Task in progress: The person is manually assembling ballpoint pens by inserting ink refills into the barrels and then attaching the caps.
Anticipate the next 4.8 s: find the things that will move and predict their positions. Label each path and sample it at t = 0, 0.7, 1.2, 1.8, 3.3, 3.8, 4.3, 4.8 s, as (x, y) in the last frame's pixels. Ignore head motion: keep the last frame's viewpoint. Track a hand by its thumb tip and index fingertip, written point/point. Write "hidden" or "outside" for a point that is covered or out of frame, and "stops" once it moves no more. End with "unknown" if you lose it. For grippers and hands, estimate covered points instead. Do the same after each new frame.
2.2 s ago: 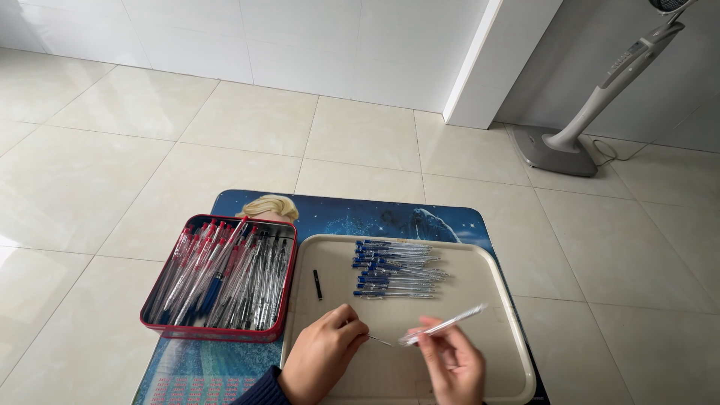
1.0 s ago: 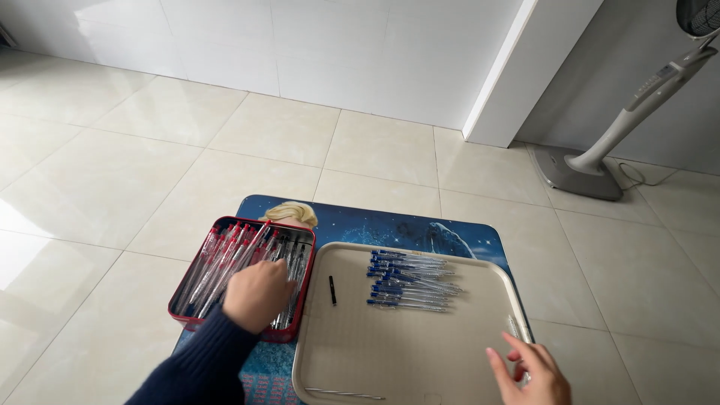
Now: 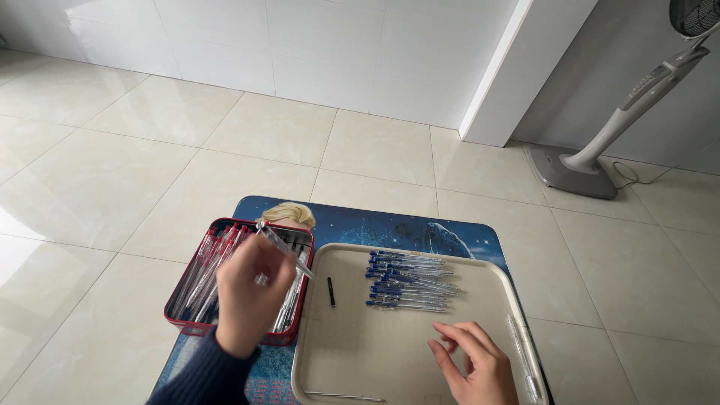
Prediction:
clear pen barrel: (286, 250) (420, 345) (414, 344) (419, 338) (457, 325) (421, 330) (483, 338) (471, 335)
black pen plunger: hidden (391, 335) (390, 334) (364, 309) (328, 290) stops
left hand: (292, 260)/(281, 264) (381, 338)/(383, 330) (377, 338)/(382, 325) (348, 306)/(349, 307) (367, 349)/(372, 345) (387, 375)/(383, 368) (386, 361)/(388, 345) (381, 356)/(379, 339)
right hand: (430, 352)/(433, 334) (402, 351)/(399, 334) (400, 353)/(398, 332) (402, 346)/(404, 329) (429, 346)/(417, 335) (389, 370)/(382, 365) (490, 337)/(476, 333) (480, 326)/(456, 314)

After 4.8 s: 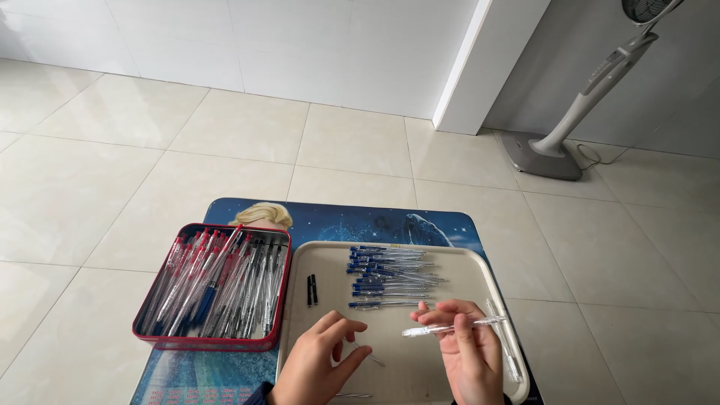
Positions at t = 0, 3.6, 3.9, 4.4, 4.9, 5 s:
clear pen barrel: (453, 326) (489, 334) stops
thin ink refill: (367, 356) hidden hidden (343, 388) stops
clear pen barrel: hidden (375, 318) (379, 339) (397, 330) (396, 335) (395, 336)
left hand: (366, 353)/(364, 336) (364, 335)/(368, 328) (364, 353)/(377, 341) (360, 339)/(360, 328) (360, 346)/(361, 339) (361, 346)/(361, 341)

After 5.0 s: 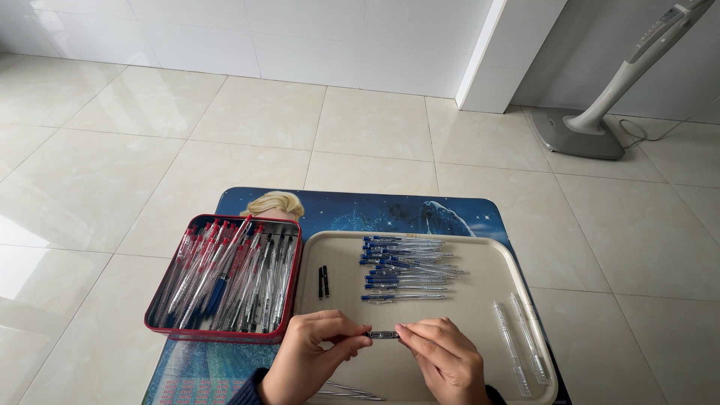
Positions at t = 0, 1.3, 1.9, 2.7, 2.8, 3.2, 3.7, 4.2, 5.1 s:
clear pen barrel: (405, 335) (414, 330) (408, 335) (506, 332) (507, 351) (483, 342) (501, 334) stops
black pen plunger: (380, 334) (314, 286) (318, 265) stops
thin ink refill: hidden hidden hidden (332, 375) (336, 374) (362, 388) (336, 387) hidden hidden
left hand: (368, 346)/(368, 340) (326, 326)/(338, 310) (367, 348)/(377, 323) (333, 393)/(337, 380) (330, 386)/(337, 379) (349, 392)/(359, 392) (290, 330)/(299, 330) (272, 301)/(266, 313) (361, 342)/(358, 335)
right hand: (403, 346)/(396, 331) (407, 340)/(391, 328) (401, 345)/(390, 336) (521, 349)/(520, 330) (514, 362)/(514, 342) (485, 355)/(489, 349) (498, 342)/(503, 334) (434, 335)/(431, 331) (424, 326)/(412, 324)

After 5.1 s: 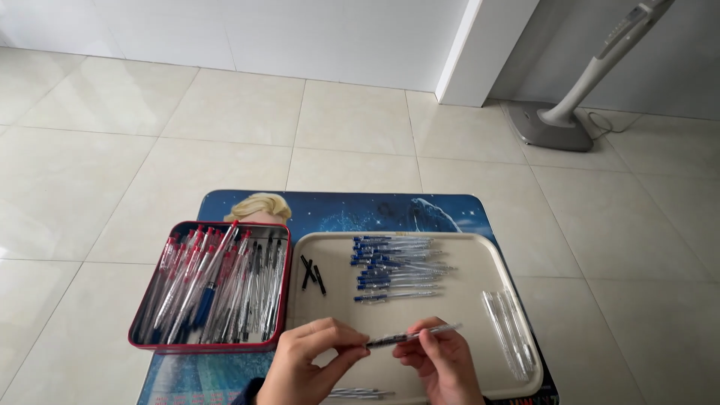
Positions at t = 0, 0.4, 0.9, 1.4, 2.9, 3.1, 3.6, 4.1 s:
clear pen barrel: (414, 335) (419, 338) (419, 333) (439, 328) (498, 339) (501, 331) (504, 342) (504, 342)
black pen plunger: (380, 342) (382, 343) (361, 342) (331, 286) (326, 278) stops
thin ink refill: hidden hidden hidden hidden (366, 365) (371, 365) (380, 373) (359, 375)
left hand: (363, 356)/(361, 349) (367, 359)/(368, 347) (345, 335)/(337, 360) (325, 303)/(324, 302) (329, 370)/(329, 375) (333, 371)/(331, 377) (339, 376)/(338, 380) (319, 383)/(323, 386)
right hand: (424, 331)/(411, 329) (421, 336)/(413, 327) (427, 334)/(417, 324) (445, 329)/(431, 321) (497, 346)/(505, 325) (493, 344)/(499, 323) (429, 376)/(419, 369) (494, 262)/(493, 258)

